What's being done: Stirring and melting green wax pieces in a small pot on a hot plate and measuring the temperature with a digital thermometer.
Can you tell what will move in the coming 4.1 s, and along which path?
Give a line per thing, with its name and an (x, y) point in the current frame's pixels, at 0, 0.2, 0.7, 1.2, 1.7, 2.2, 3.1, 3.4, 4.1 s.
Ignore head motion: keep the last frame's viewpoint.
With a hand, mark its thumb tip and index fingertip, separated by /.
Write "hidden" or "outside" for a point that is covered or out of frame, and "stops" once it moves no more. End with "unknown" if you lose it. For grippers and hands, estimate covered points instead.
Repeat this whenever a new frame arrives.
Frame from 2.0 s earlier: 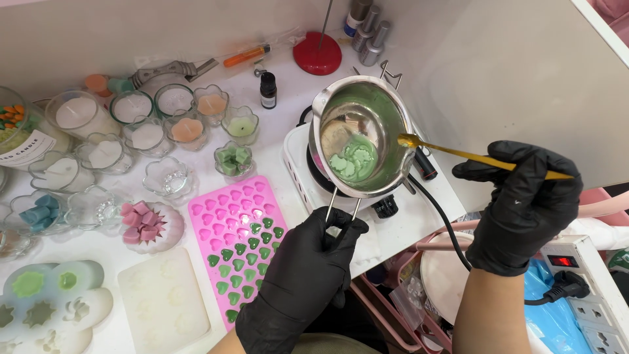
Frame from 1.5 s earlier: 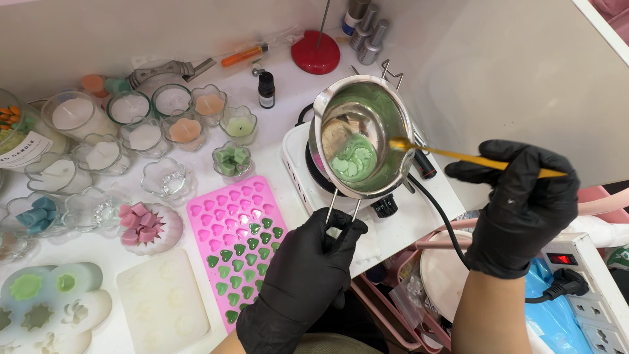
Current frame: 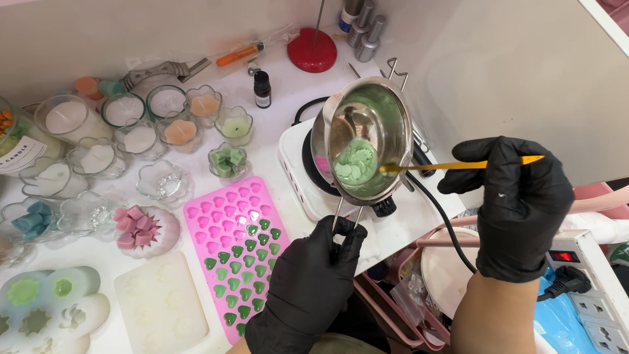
small steel melting pot with wire handle: (366, 142) (365, 142) (364, 143) (367, 147) (370, 145) (375, 151) (370, 148) stops
long gold stirring spoon: (460, 165) (468, 153) (465, 171) (432, 165) (430, 172) (440, 146) (434, 157) (425, 158) (412, 158)
left hand: (361, 241)/(350, 228) (360, 240)/(349, 228) (359, 240)/(348, 229) (350, 245)/(348, 234) (357, 242)/(363, 239) (351, 240)/(368, 248) (317, 230)/(346, 222) stops
right hand: (504, 149)/(495, 147) (504, 145)/(500, 144) (506, 154)/(500, 156) (462, 158)/(462, 151) (466, 167)/(461, 158) (465, 144)/(461, 138) (467, 160)/(467, 151) (447, 166)/(456, 153) (430, 167)/(444, 146)

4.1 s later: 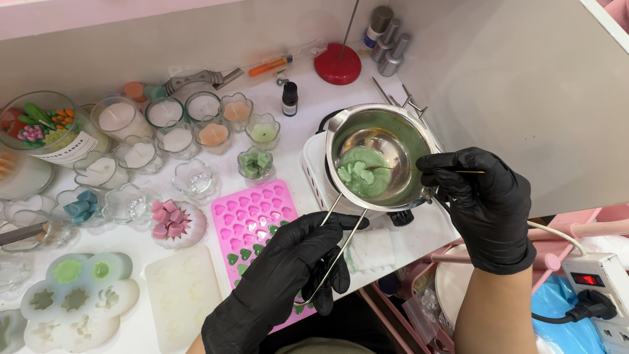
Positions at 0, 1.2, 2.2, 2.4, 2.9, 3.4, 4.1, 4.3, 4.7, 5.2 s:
long gold stirring spoon: (423, 169) (427, 151) (439, 151) (439, 158) (443, 173) (432, 171) (420, 165) (413, 164) (404, 163) (425, 173)
left hand: (331, 231)/(356, 226) (354, 249)/(364, 231) (353, 251)/(358, 231) (354, 251)/(359, 231) (349, 248)/(357, 230) stops
right hand: (440, 178)/(455, 159) (464, 127)/(452, 133) (477, 123)/(462, 132) (474, 130)/(462, 138) (473, 153)/(467, 153) (462, 152)/(452, 153) (443, 172)/(452, 164) (434, 171)/(439, 162) (427, 176)/(431, 161) (438, 178)/(451, 161)

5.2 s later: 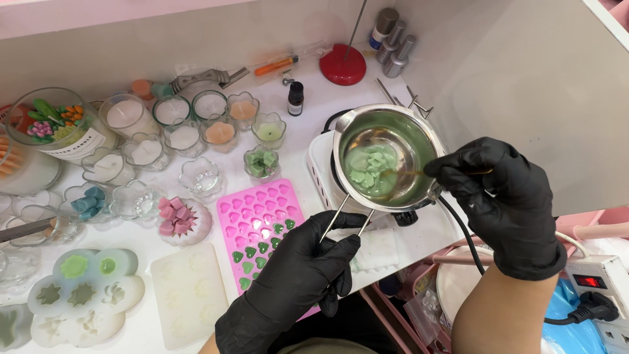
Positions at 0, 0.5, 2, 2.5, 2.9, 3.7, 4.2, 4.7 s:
long gold stirring spoon: (432, 174) (424, 165) (441, 153) (429, 169) (430, 175) (455, 159) (432, 159) (425, 163)
left hand: (355, 245)/(364, 227) (356, 246)/(363, 228) (357, 247)/(364, 229) (357, 247)/(365, 229) (357, 247)/(365, 230) (357, 248)/(365, 230) (348, 235)/(361, 222) (310, 240)/(326, 216)
right hand: (445, 179)/(458, 162) (448, 170)/(457, 161) (467, 152)/(470, 149) (458, 164)/(462, 153) (465, 152)/(454, 153) (493, 135)/(478, 143) (478, 139)/(468, 140) (560, 184)/(521, 178)

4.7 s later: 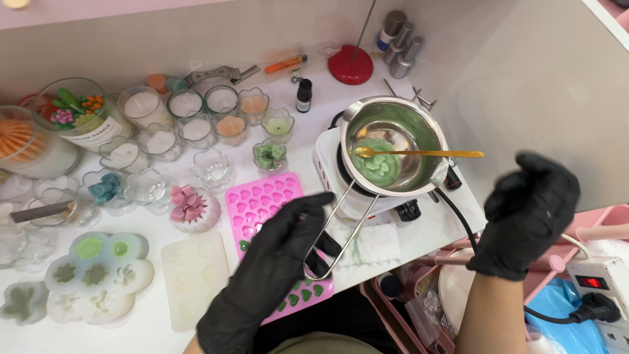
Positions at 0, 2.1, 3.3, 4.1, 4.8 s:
left hand: (316, 222)/(332, 202) outside (232, 333)/(216, 290) (237, 327)/(224, 296) (296, 180)/(256, 159)
right hand: (560, 173)/(522, 169) (480, 156)/(459, 160) (470, 178)/(461, 182) (469, 181)/(455, 175) (458, 185)/(451, 175)

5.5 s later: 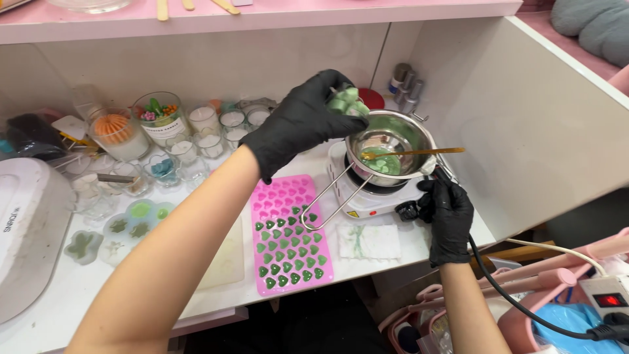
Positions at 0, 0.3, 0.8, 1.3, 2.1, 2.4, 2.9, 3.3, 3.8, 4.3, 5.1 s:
long gold stirring spoon: (413, 152) (413, 152) (413, 152) hidden hidden hidden hidden (393, 148) (417, 151) (419, 146) (419, 146)
small flower-shaped glass cup: (348, 104) (380, 120) (384, 124) (377, 106) (382, 114) (383, 112) (375, 119) (368, 95) (304, 129) hidden hidden
left hand: (361, 121)/(349, 90) (370, 135)/(385, 106) (380, 117)/(394, 112) (386, 134)/(397, 88) (395, 100)/(399, 98) (364, 115)/(403, 86) (361, 110)/(401, 90) (371, 119)/(391, 75) (299, 155)/(312, 119) (295, 156)/(290, 134) (311, 166)/(303, 158)
right hand: (438, 184)/(435, 170) (437, 184)/(432, 171) (441, 181)/(430, 179) (381, 131)/(400, 98) (377, 142)/(390, 107) (381, 140)/(390, 104) (387, 141)/(389, 112) (399, 143)/(396, 115) (431, 136)/(432, 123) (440, 194)/(443, 195) (406, 210)/(419, 221)

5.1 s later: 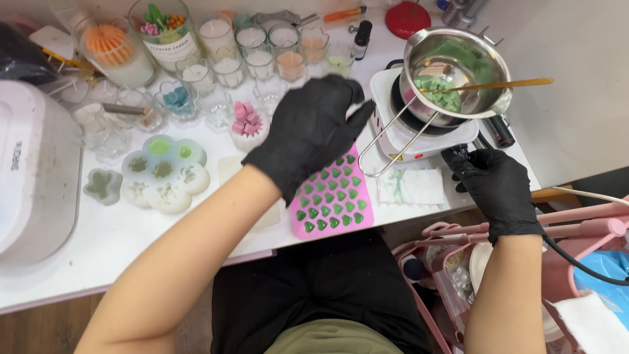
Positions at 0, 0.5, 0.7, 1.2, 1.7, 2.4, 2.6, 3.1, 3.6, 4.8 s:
small steel melting pot with wire handle: (456, 75) (456, 75) (456, 75) (449, 29) (447, 36) (448, 33) (446, 31) (447, 31) (447, 33) (445, 40)
long gold stirring spoon: (488, 86) (488, 86) (488, 86) (458, 61) (501, 66) (499, 83) (498, 69) (492, 62) (490, 72) (463, 110)
left hand: (369, 108)/(357, 98) (387, 106)/(358, 127) (395, 100)/(376, 137) (415, 116)/(432, 134) (410, 126)/(418, 141) (410, 122)/(418, 136) (407, 114)/(415, 132) (402, 106)/(410, 126) (403, 106)/(409, 127) (318, 23)/(340, 39)
right hand: (451, 158)/(460, 169) (446, 155)/(443, 175) (477, 162)/(470, 155) (481, 48)/(481, 37) (556, 41)/(534, 56) (541, 57)/(517, 72) (556, 43)/(530, 58) (537, 50)/(523, 54) (532, 54)/(519, 61) (481, 131)/(486, 135)

